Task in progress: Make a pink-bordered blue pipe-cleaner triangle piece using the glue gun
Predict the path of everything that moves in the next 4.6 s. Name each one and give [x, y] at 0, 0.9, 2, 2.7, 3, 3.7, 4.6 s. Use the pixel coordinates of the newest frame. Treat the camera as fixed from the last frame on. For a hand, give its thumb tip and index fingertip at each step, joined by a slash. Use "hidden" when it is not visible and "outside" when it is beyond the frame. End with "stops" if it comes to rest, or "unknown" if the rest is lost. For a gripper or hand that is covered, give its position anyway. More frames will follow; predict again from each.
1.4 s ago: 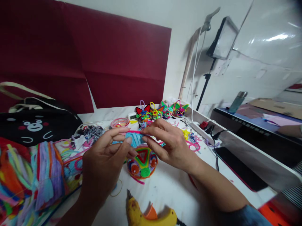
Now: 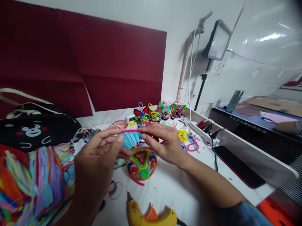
long pink pipe cleaner: [139, 131] [140, 130] [155, 142] [156, 144] [156, 144] [152, 134] [142, 130]
right hand: [144, 136]/[136, 132] [143, 135]/[135, 130] [141, 134]/[142, 133] [144, 136]/[144, 134] [144, 136]/[145, 135] [142, 134]/[144, 135] [141, 134]/[139, 132]

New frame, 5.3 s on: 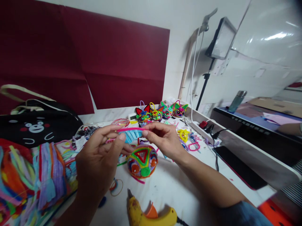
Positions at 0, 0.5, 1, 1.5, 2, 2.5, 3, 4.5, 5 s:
blue pipe-cleaner triangle: [132, 136] [131, 135] [130, 137] [131, 138] [130, 138] [129, 138] [129, 138] [128, 145] [127, 147]
long pink pipe cleaner: [144, 129] [145, 129] [147, 132] [150, 134] [151, 135] [152, 137] [152, 137] [150, 140] [150, 140]
left hand: [127, 135]/[122, 127] [129, 137]/[123, 126] [124, 131]/[122, 130] [125, 133]/[122, 134] [124, 132]/[122, 134] [125, 131]/[122, 133] [124, 131]/[121, 134] [138, 140]/[135, 132] [137, 142]/[138, 137]
right hand: [142, 133]/[141, 133] [142, 132]/[142, 133] [142, 135]/[141, 135] [142, 136]/[140, 137] [141, 137]/[139, 137] [141, 140]/[140, 140] [140, 139]/[139, 136] [144, 143]/[143, 146] [146, 144]/[142, 142]

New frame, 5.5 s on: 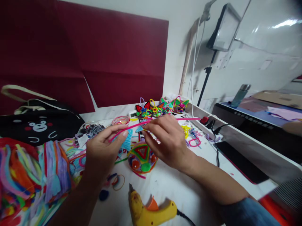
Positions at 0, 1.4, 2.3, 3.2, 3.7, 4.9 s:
blue pipe-cleaner triangle: [126, 141] [132, 147] [133, 147] [135, 146] [135, 146] [116, 131]
long pink pipe cleaner: [152, 121] [167, 115] [167, 114] [166, 109] [163, 107] [118, 74]
yellow hot glue gun: [147, 213] [147, 213] [147, 213] [147, 213] [147, 213] [146, 222]
left hand: [128, 133]/[125, 127] [132, 136]/[130, 135] [131, 138]/[132, 137] [131, 137]/[133, 137] [132, 137]/[133, 138] [108, 125]/[107, 120]
right hand: [144, 134]/[143, 132] [135, 138]/[136, 140] [136, 139]/[137, 142] [139, 138]/[140, 141] [139, 138]/[139, 141] outside/[151, 208]

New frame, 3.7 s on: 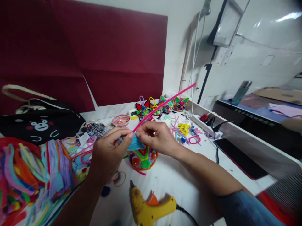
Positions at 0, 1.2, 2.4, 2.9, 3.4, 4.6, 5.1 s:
blue pipe-cleaner triangle: [134, 144] [116, 129] [110, 130] [109, 133] [109, 132] [99, 130] [92, 129]
long pink pipe cleaner: [162, 105] [116, 72] [111, 51] [129, 46] [133, 50] [104, 36] [76, 25]
yellow hot glue gun: [148, 210] [146, 216] [130, 162] [130, 165] [132, 162] [131, 165] [131, 166]
left hand: [131, 135]/[132, 136] [107, 123]/[107, 118] [99, 122]/[103, 121] [102, 125]/[105, 124] [103, 125]/[107, 124] [87, 123]/[90, 121] [75, 121]/[78, 119]
right hand: [138, 135]/[139, 139] outside/[151, 203] [135, 173]/[134, 153] [134, 177]/[132, 161] [133, 176]/[137, 165] [135, 175]/[144, 170] [135, 175]/[142, 169]

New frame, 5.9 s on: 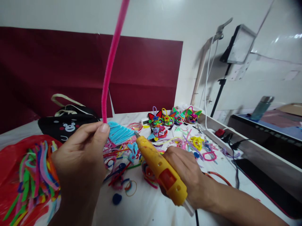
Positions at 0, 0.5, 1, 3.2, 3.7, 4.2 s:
blue pipe-cleaner triangle: [119, 133] hidden hidden [128, 137] [125, 135] hidden
long pink pipe cleaner: [111, 60] hidden hidden [148, 62] [134, 60] hidden

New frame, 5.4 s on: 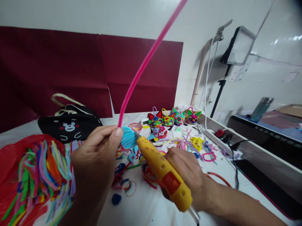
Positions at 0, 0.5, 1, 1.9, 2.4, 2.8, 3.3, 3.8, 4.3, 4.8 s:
blue pipe-cleaner triangle: [128, 137] [132, 140] [134, 144] [127, 138] [121, 136] [116, 134] [115, 134] [123, 137] [131, 140] [142, 146]
long pink pipe cleaner: [145, 63] [155, 65] [174, 73] [143, 64] [126, 61] [110, 59] [112, 55] [134, 64] [152, 71] [170, 96]
yellow hot glue gun: [165, 174] [166, 175] [165, 175] [166, 175] [164, 175] [164, 175] [162, 175] [152, 199] [152, 219] outside
left hand: [121, 130]/[121, 127] [127, 133]/[129, 132] [132, 135]/[134, 135] [119, 131]/[120, 129] unknown
right hand: [162, 177]/[167, 180] [162, 178]/[168, 181] [162, 182]/[167, 181] [161, 177]/[167, 180] [161, 178]/[166, 180] [160, 177]/[165, 181] [159, 181]/[164, 180] [160, 213]/[160, 195] [162, 220]/[163, 207] [146, 130]/[146, 132]

